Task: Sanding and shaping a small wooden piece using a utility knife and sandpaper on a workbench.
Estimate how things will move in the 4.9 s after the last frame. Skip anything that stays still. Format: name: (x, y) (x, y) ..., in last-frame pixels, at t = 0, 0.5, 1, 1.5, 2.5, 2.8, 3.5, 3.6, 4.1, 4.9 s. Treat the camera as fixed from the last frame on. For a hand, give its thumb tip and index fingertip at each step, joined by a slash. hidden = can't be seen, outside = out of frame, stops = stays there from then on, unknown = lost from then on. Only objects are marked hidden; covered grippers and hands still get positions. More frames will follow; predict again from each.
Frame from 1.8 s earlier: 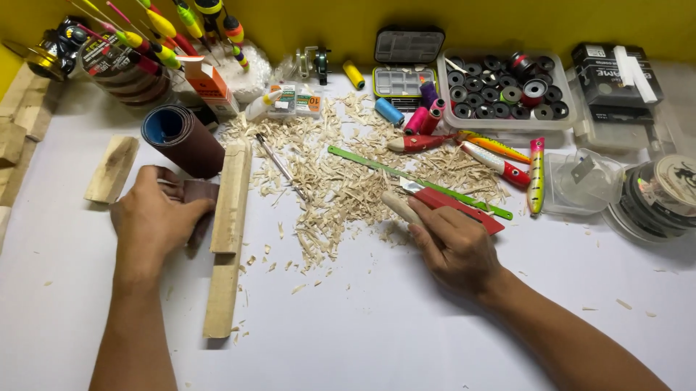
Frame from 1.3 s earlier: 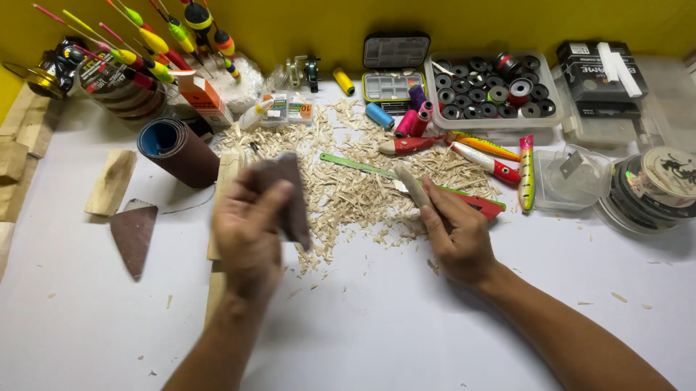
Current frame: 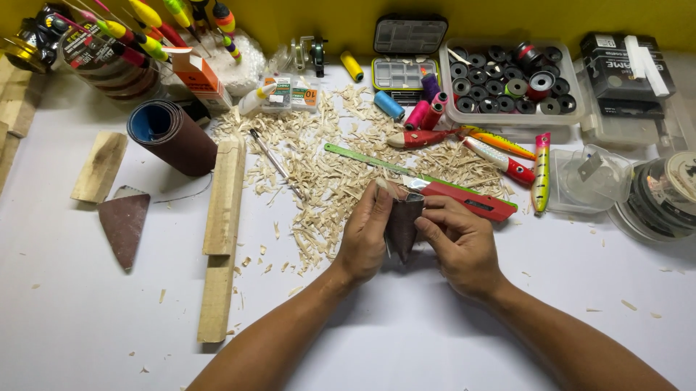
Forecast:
small carved wooden lure body: (385, 190) (377, 189) (381, 191) (389, 232) (399, 231) stops
folded brown sandpaper piece: (405, 225) (393, 227) (386, 223) (410, 205) (419, 199) (423, 192) (423, 193) (424, 195) (421, 197) (416, 208)
left hand: (384, 188)/(407, 198) (368, 185)/(393, 195) (365, 185)/(400, 188) (395, 198)/(421, 198) (403, 199)/(410, 238) stops
right hand: (420, 219)/(411, 215) (410, 250)/(405, 222) (395, 249)/(379, 222) (416, 226)/(415, 198) (428, 219)/(422, 198) (431, 213)/(426, 193) (434, 212)/(430, 195) (432, 218)/(427, 200) (427, 217)/(420, 201) (426, 227)/(418, 213)

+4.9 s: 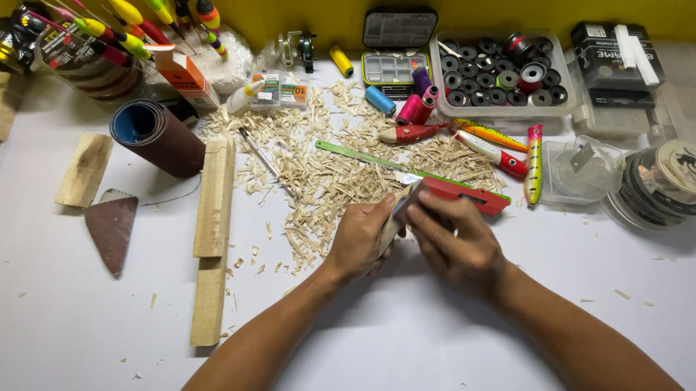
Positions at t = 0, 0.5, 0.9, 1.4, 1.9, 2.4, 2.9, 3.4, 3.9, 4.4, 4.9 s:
folded brown sandpaper piece: (408, 204) (409, 211) (427, 188) (426, 187) (415, 202) (415, 208) (417, 205) (421, 200) (424, 195) (430, 191) (429, 191)
left hand: (393, 195)/(401, 235) (394, 198)/(401, 236) (399, 198)/(407, 237) (397, 198)/(405, 239) (393, 198)/(397, 244) (398, 198)/(395, 251) (397, 200)/(396, 247) (398, 201)/(401, 243) (392, 199)/(401, 235) stops
right hand: (418, 223)/(410, 209) (414, 234)/(404, 224) (431, 210)/(424, 194) (430, 207)/(424, 192) (419, 222)/(409, 211) (417, 227)/(406, 221) (416, 228)/(409, 221) (422, 223)/(414, 210) (426, 214)/(418, 201) (433, 208)/(425, 191) (430, 207)/(425, 192)

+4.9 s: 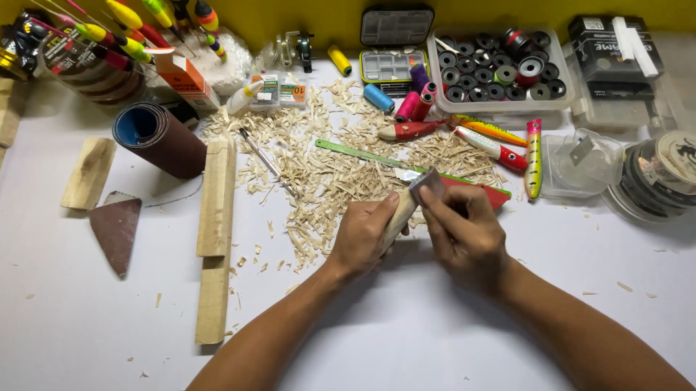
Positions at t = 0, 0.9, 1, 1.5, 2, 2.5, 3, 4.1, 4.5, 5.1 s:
small carved wooden lure body: (399, 217) (396, 221) (394, 221) (391, 224) (392, 222) (395, 220) (395, 216) (395, 215) (391, 221) (388, 186)
folded brown sandpaper piece: (426, 186) (420, 194) (418, 200) (414, 206) (416, 195) (420, 191) (423, 187) (422, 186) (417, 194) (404, 180)
left hand: (394, 194)/(404, 230) (397, 194)/(401, 232) (396, 192)/(402, 234) (392, 194)/(399, 236) (395, 193)/(398, 237) (393, 194)/(402, 231) (392, 194)/(400, 229) (392, 191)/(402, 228) (395, 192)/(400, 234) (384, 175)/(395, 189)
right hand: (428, 201)/(422, 186) (421, 215)/(414, 198) (420, 220)/(412, 205) (415, 228)/(407, 212) (415, 217)/(408, 200) (421, 212)/(416, 196) (423, 207)/(415, 193) (425, 203)/(417, 187) (418, 212)/(411, 198) (403, 190)/(402, 160)

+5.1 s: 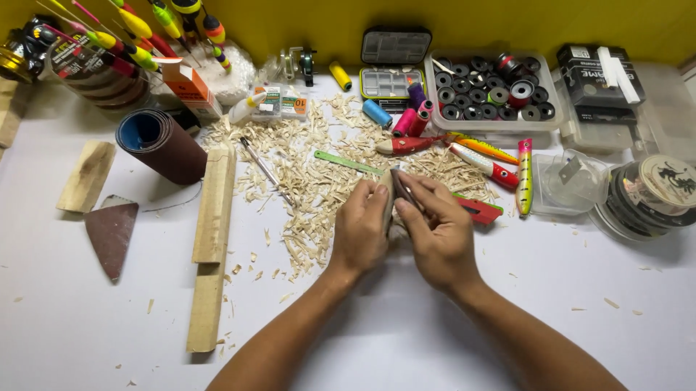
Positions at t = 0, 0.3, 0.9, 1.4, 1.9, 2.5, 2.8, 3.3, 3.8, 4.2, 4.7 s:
folded brown sandpaper piece: (402, 193) (406, 202) (415, 207) (412, 204) (407, 207) (410, 209) (408, 208) (406, 202) (414, 197) stops
left hand: (383, 188)/(393, 202) (389, 199)/(392, 206) (405, 209)/(396, 191) (402, 205)/(392, 189) (395, 196)/(385, 184) (402, 202)/(388, 190) (400, 202)/(387, 191) (391, 196)/(380, 185) (397, 202)/(385, 197) (396, 203)/(388, 199) (404, 208)/(396, 205)
right hand: (401, 203)/(401, 174) (401, 210)/(400, 184) (419, 204)/(402, 193) (416, 203)/(400, 190) (409, 206)/(397, 186) (411, 208)/(402, 187) (410, 206)/(401, 182) (411, 203)/(403, 179) (418, 200)/(414, 177) stops

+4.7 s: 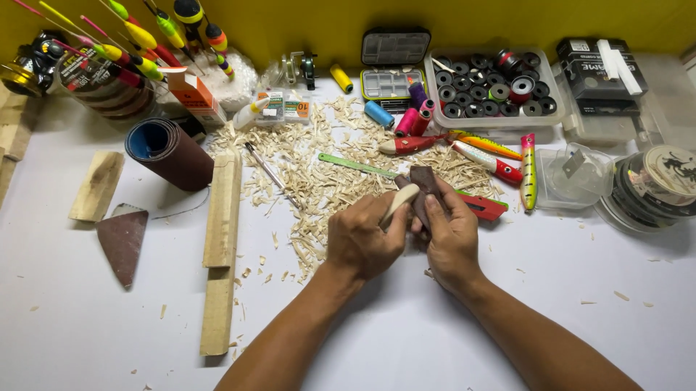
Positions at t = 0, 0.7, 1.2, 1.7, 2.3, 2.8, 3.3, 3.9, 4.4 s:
small carved wooden lure body: (399, 201) (387, 192) (383, 183) (397, 198) (408, 208) (405, 202) (392, 194) (399, 196) (408, 196)
folded brown sandpaper piece: (423, 193) (422, 191) (433, 192) (430, 200) (449, 192) (454, 191) (432, 195) (431, 201) (436, 197)
left hand: (409, 206)/(401, 203) (394, 194)/(388, 193) (380, 181)/(388, 175) (402, 196)/(400, 213) (393, 199)/(392, 229) (393, 190)/(388, 221) (405, 193)/(396, 194) (409, 203)/(404, 198) (413, 203)/(408, 191)
right hand: (427, 197)/(422, 175) (429, 198)/(427, 174) (416, 203)/(421, 181) (429, 196)/(417, 203) (420, 197)/(420, 182) (443, 186)/(437, 182) (437, 185)/(423, 192) (432, 196)/(414, 214) (434, 186)/(418, 208)

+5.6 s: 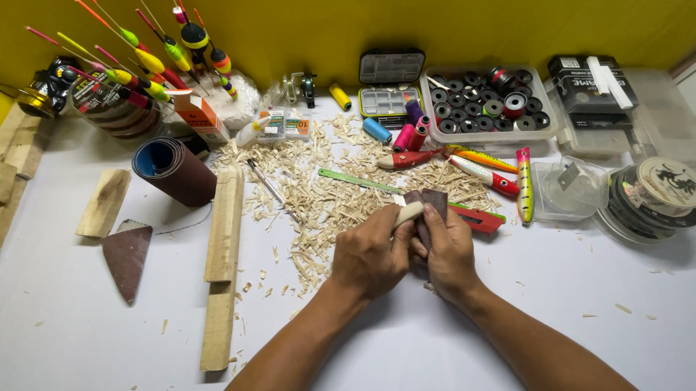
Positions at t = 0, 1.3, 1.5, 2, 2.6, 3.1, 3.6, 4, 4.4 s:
left hand: (414, 223)/(403, 215) (408, 216)/(396, 211) (409, 214)/(398, 212) (409, 213)/(397, 214) (406, 215)/(397, 211) (411, 221)/(402, 218) (413, 225)/(402, 227) stops

